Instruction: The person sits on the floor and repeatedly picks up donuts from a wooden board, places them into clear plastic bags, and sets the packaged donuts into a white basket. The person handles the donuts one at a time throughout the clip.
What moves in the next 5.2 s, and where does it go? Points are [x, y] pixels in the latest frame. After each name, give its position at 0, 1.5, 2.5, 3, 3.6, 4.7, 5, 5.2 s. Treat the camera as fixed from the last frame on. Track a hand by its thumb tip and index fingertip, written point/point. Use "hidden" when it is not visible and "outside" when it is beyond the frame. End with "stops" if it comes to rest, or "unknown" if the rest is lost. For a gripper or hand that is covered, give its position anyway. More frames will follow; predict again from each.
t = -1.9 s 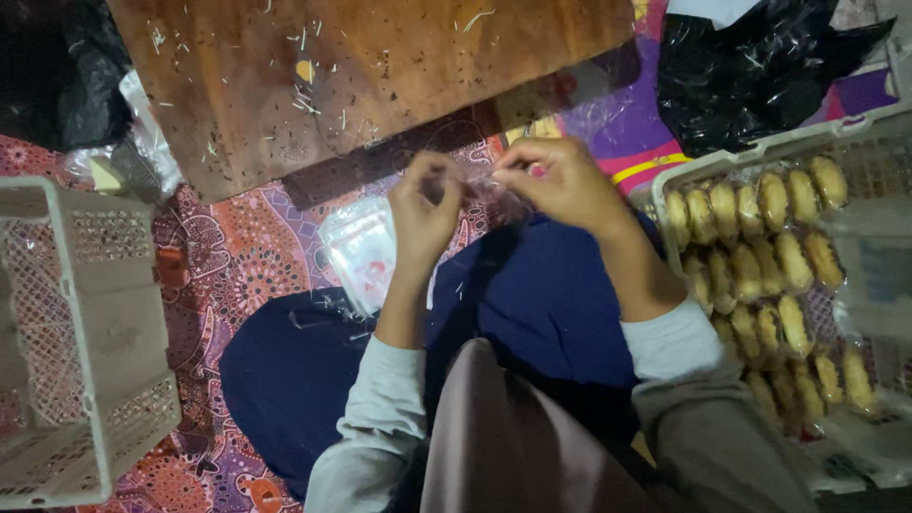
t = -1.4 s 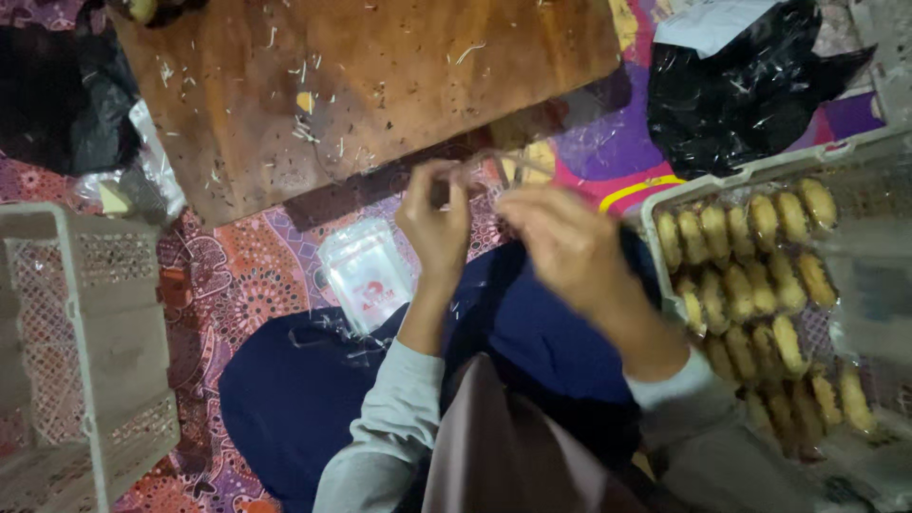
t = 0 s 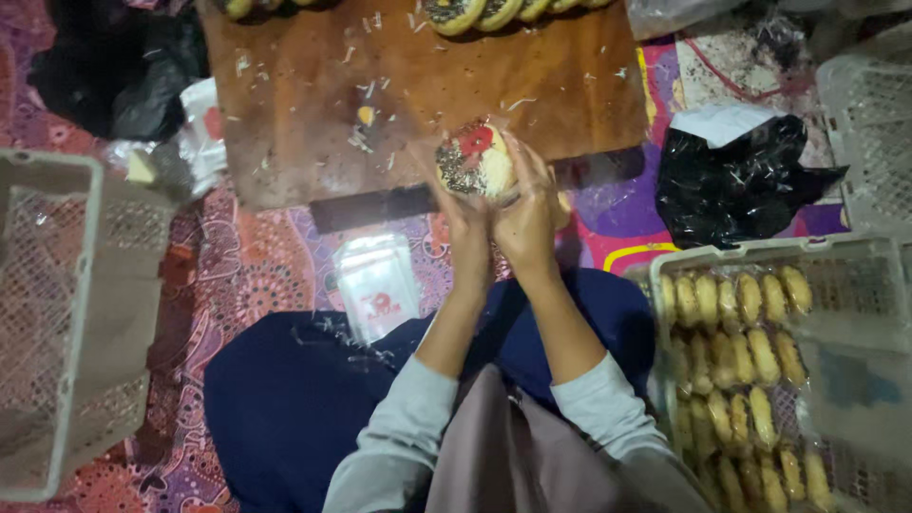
donut with chocolate sprinkles and cheese: [475, 162] [280, 480] [300, 408] [640, 327] [796, 320] [816, 363] stops
clear plastic bag with red logo: [475, 154] [271, 465] [305, 403] [640, 327] [796, 320] [816, 363] stops
left hand: [469, 199]/[436, 162] [243, 495]/[248, 467] [280, 449]/[289, 453] [469, 383]/[465, 393] [445, 358]/[444, 362] [435, 361]/[433, 359] [391, 320]/[381, 314] [379, 305]/[366, 304]
right hand: [475, 197]/[507, 132] [334, 421]/[318, 385] [364, 331]/[366, 315] [640, 342]/[643, 321] [794, 326]/[837, 315] [730, 350]/[766, 323] [751, 331]/[773, 321] [778, 322]/[803, 314]

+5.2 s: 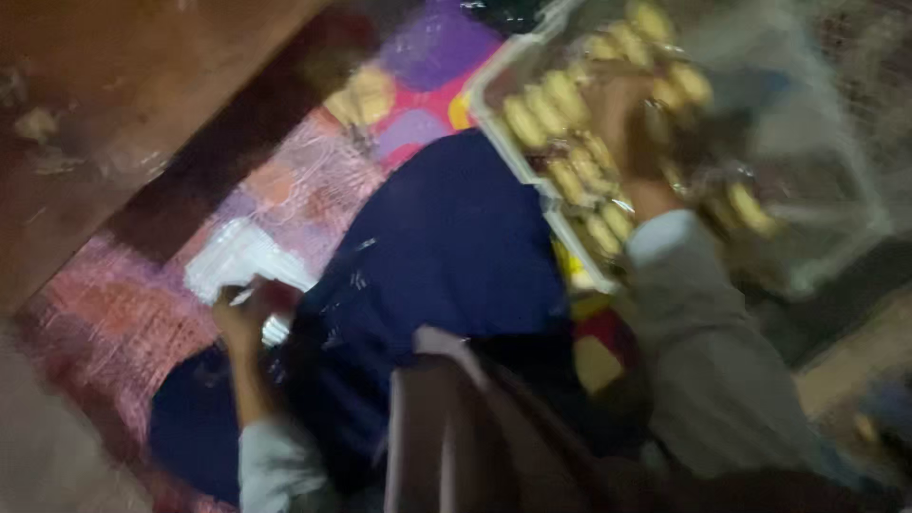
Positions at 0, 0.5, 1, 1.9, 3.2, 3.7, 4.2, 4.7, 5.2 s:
clear plastic bag with red logo: [249, 271] [266, 285] [179, 318] [76, 254] outside outside outside outside outside
left hand: [267, 275]/[256, 281] [270, 284]/[267, 281] [189, 295]/[150, 292] [219, 259]/[197, 254] [80, 265]/[77, 220] [210, 487]/[210, 476] [227, 489]/[221, 476] outside [239, 499]/[258, 496]
right hand: [641, 62]/[664, 36] [352, 198]/[349, 182] [224, 281]/[204, 266] [194, 247]/[142, 225] [97, 280]/[15, 210] [232, 443]/[232, 418] outside [267, 453]/[251, 433] [249, 417]/[268, 407]

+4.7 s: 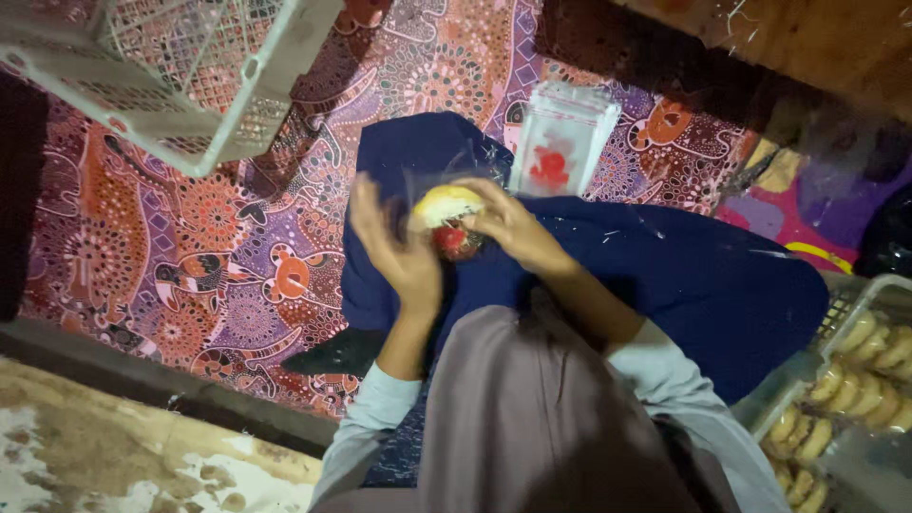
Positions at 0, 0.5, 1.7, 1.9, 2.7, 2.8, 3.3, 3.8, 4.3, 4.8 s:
donut with chocolate sprinkles and cheese: [452, 219] [442, 182] [647, 158] stops
clear plastic bag with red logo: [452, 217] [442, 179] [647, 158] stops
donut with chocolate sprinkles and cheese: hidden hidden hidden hidden hidden hidden outside outside [543, 175] [433, 240]
clear plastic bag with red logo: [561, 143] [561, 143] [564, 143] [575, 138] [707, 32] [696, 19] outside outside [510, 173] [442, 228]
left hand: [402, 218]/[383, 195] [398, 219]/[404, 234] [549, 145]/[553, 134] [570, 142]/[573, 118] [684, 35]/outside outside outside [667, 18]/outside [477, 182]/[486, 172] [419, 209]/[424, 201]
right hand: [473, 227]/[461, 195] [483, 186]/[494, 199] [597, 115]/[615, 96] [583, 126]/[589, 119] [681, 92]/[703, 41] [710, 74]/[712, 56] outside [675, 39]/outside [527, 188]/[533, 168] [434, 208]/[417, 180]

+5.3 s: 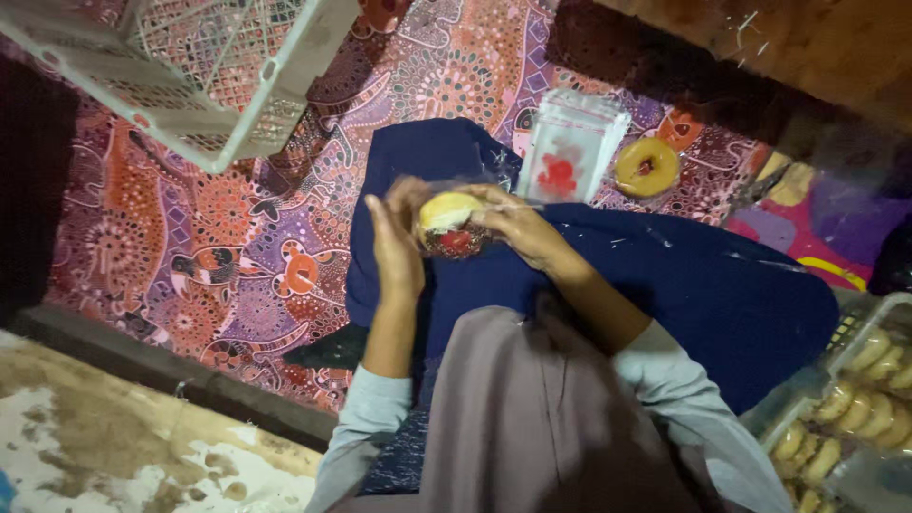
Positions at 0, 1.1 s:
donut with chocolate sprinkles and cheese: [453, 224] [661, 159]
clear plastic bag with red logo: [456, 219] [661, 159]
left hand: [384, 199]/[409, 178] [559, 142]/[562, 133]
right hand: [480, 213]/[465, 189] [677, 135]/[724, 112]

